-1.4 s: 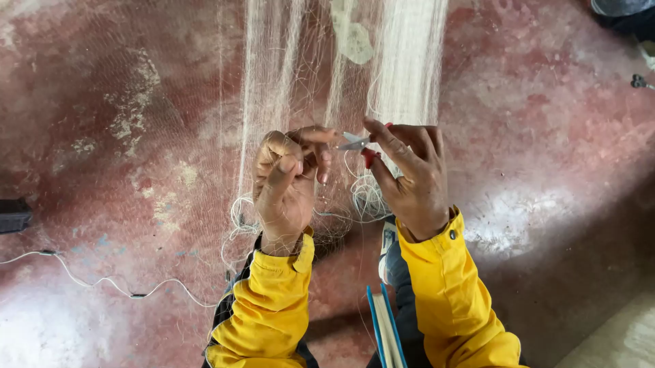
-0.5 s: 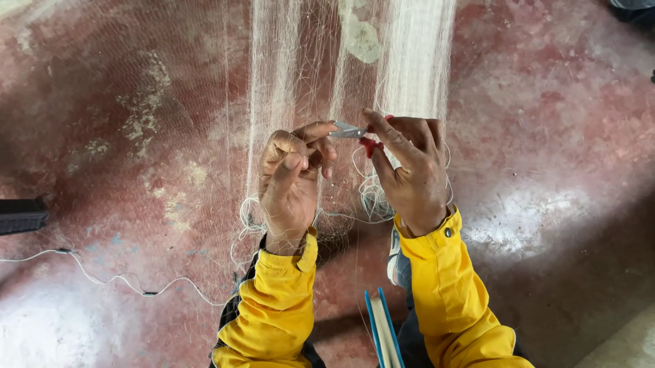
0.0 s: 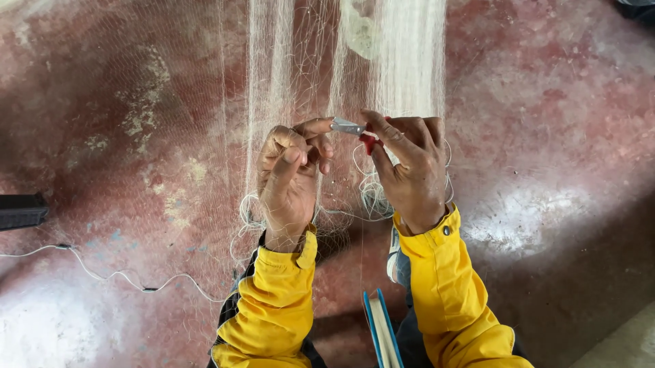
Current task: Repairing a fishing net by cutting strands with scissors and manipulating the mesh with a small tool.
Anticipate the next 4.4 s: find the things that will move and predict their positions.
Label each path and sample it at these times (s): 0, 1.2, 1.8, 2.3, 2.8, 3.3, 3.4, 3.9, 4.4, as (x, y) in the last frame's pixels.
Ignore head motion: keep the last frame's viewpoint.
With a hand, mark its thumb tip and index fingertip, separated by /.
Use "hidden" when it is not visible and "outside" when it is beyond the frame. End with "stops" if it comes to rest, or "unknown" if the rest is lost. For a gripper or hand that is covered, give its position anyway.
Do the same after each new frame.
red-handled scissors: (364, 132) (425, 159) (366, 194) (327, 241) (303, 295) (281, 323) (277, 330) (315, 310) (394, 129)
white fishing net: (336, 110) (339, 167) (333, 194) (325, 156) (325, 162) (330, 154) (337, 153) (350, 141) (348, 138)
left hand: (289, 152)/(298, 162) (226, 186)/(267, 151) (161, 214)/(211, 208) (140, 190)/(175, 173) (143, 194)/(182, 173) (149, 191)/(181, 164) (154, 198)/(192, 167) (148, 197)/(216, 159) (176, 209)/(245, 174)
right hand: (368, 137)/(361, 108) (388, 202)/(392, 147) (356, 220)/(337, 190) (357, 275)/(306, 228) (313, 348)/(277, 301) outside/(257, 327) outside/(255, 336) (329, 340)/(295, 288) (390, 153)/(372, 117)

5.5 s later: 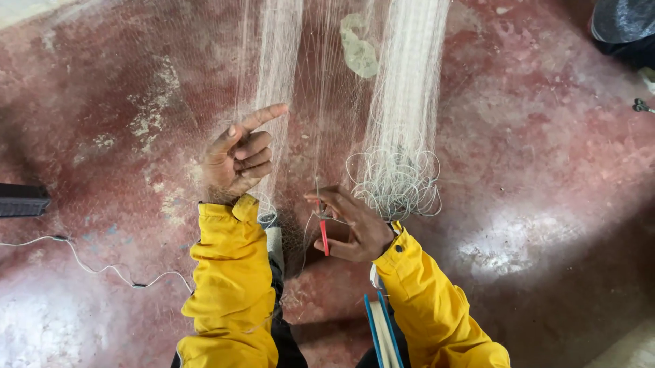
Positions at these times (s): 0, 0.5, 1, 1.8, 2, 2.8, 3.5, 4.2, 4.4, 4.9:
red-handled scissors: (322, 217) (328, 222) (320, 228) (358, 219) (347, 209) (293, 163) (329, 125) (334, 116) stops
white fishing net: (330, 118) (326, 120) (325, 123) (334, 119) (320, 115) (269, 90) (306, 91) (320, 90) (318, 90) (314, 92)
left hand: (233, 128)/(283, 107) (204, 127)/(210, 120) (246, 110)/(249, 112) (296, 101)/(309, 100) (268, 103)/(281, 107) (213, 110)/(208, 111) (268, 113)/(257, 118) (294, 112)/(280, 126) stops
right hand: (316, 242)/(308, 190) (324, 250)/(314, 199) (312, 252)/(304, 201) (350, 237)/(346, 191) (340, 231)/(335, 186) (286, 190)/(274, 153) (321, 133)/(321, 97) (338, 131)/(334, 97) (339, 132)/(335, 98) (341, 127)/(335, 95)

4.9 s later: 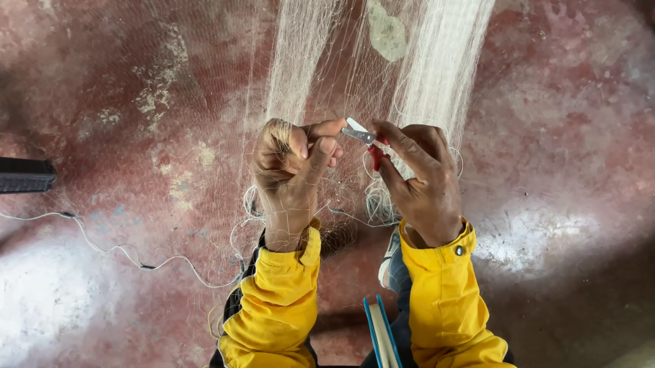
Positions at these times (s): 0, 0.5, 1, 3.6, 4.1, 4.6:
red-handled scissors: (370, 140) (373, 138) (374, 137) hidden hidden outside
white fishing net: (350, 117) (349, 118) (347, 119) (307, 159) (302, 161) (294, 169)
left hand: (328, 141)/(309, 160) (331, 141)/(314, 158) (336, 141)/(317, 155) (263, 126)/(254, 126) (260, 126)/(249, 124) (256, 127)/(249, 123)

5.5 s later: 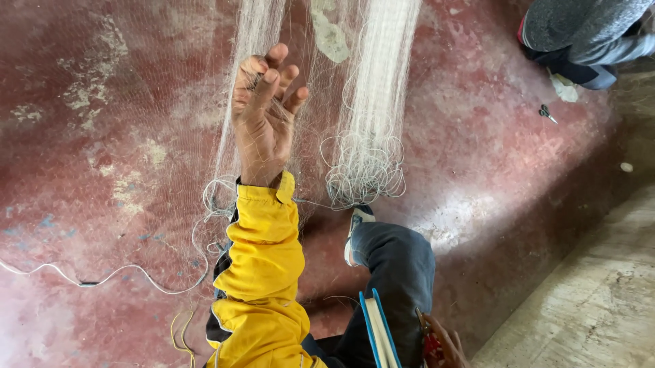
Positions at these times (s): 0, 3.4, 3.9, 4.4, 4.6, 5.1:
blue netting shuttle: (379, 330) (379, 330) (379, 330) (379, 330) (379, 330) (369, 248)
white fishing net: (310, 107) (310, 108) (316, 110) (318, 108) (318, 110) (331, 79)
left hand: (276, 75)/(264, 75) (281, 74)/(272, 73) (288, 75)/(277, 73) (292, 79)/(285, 75) (295, 84)/(282, 83) (295, 92)/(281, 88)

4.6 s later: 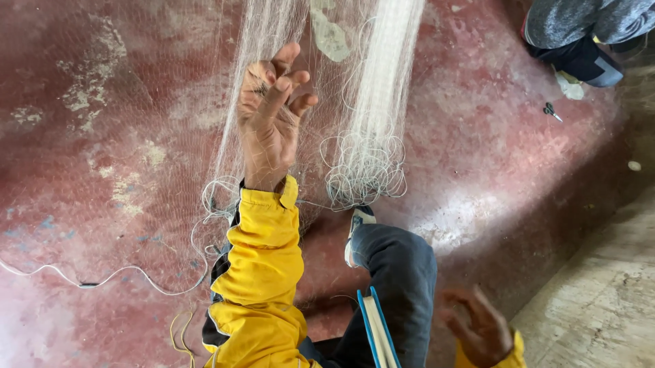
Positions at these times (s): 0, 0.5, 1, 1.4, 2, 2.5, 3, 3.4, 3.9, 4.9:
blue netting shuttle: (377, 330) (365, 243) (377, 70) (374, 78) (365, 88) (483, 81) (396, 115) (422, 98) (405, 113) (381, 103)
white fishing net: (312, 108) (324, 77) (355, 55) (368, 49) (354, 57) (354, 54) (347, 56) (344, 59) (341, 60) (337, 55)
left hand: (288, 82)/(275, 82) (287, 90)/(272, 86) (328, 87)/(314, 88) (341, 92)/(323, 91) (346, 95)/(336, 93) (329, 79)/(302, 94) (323, 80)/(303, 92) (315, 86)/(303, 78) (316, 85)/(297, 92) (332, 70)/(317, 80)
right hand: (447, 313)/(445, 294) (413, 280)/(392, 292) (389, 72)/(381, 61) (392, 70)/(377, 63) (372, 84)/(373, 76) (454, 86)/(464, 82) (361, 101)/(359, 93) (382, 89)/(384, 80) (367, 104)/(362, 97) (350, 77)/(348, 68)

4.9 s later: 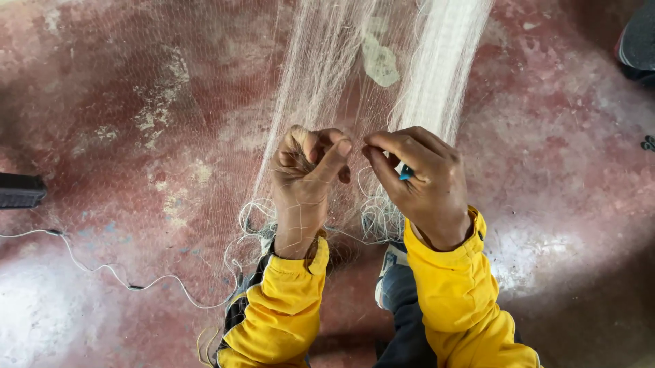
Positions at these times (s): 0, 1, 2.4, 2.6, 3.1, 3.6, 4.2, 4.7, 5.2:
blue netting shuttle: (406, 173) (416, 150) (405, 207) (404, 229) (399, 211) (378, 149) (375, 135) (364, 149) (488, 142)
left hand: (347, 139)/(330, 149) (349, 139)/(345, 144) (353, 143)/(326, 164) (351, 143)/(342, 147) (360, 154)/(339, 146) (329, 139)/(338, 157) (329, 137)/(337, 147) (356, 149)/(362, 147) (333, 140)/(328, 160)
right hand: (370, 145)/(366, 137) (387, 141)/(380, 138) (362, 196)/(358, 192) (362, 230)/(352, 220) (389, 237)/(346, 192) (391, 134)/(379, 129) (393, 125)/(371, 120) (361, 142)/(366, 132) (470, 144)/(461, 117)

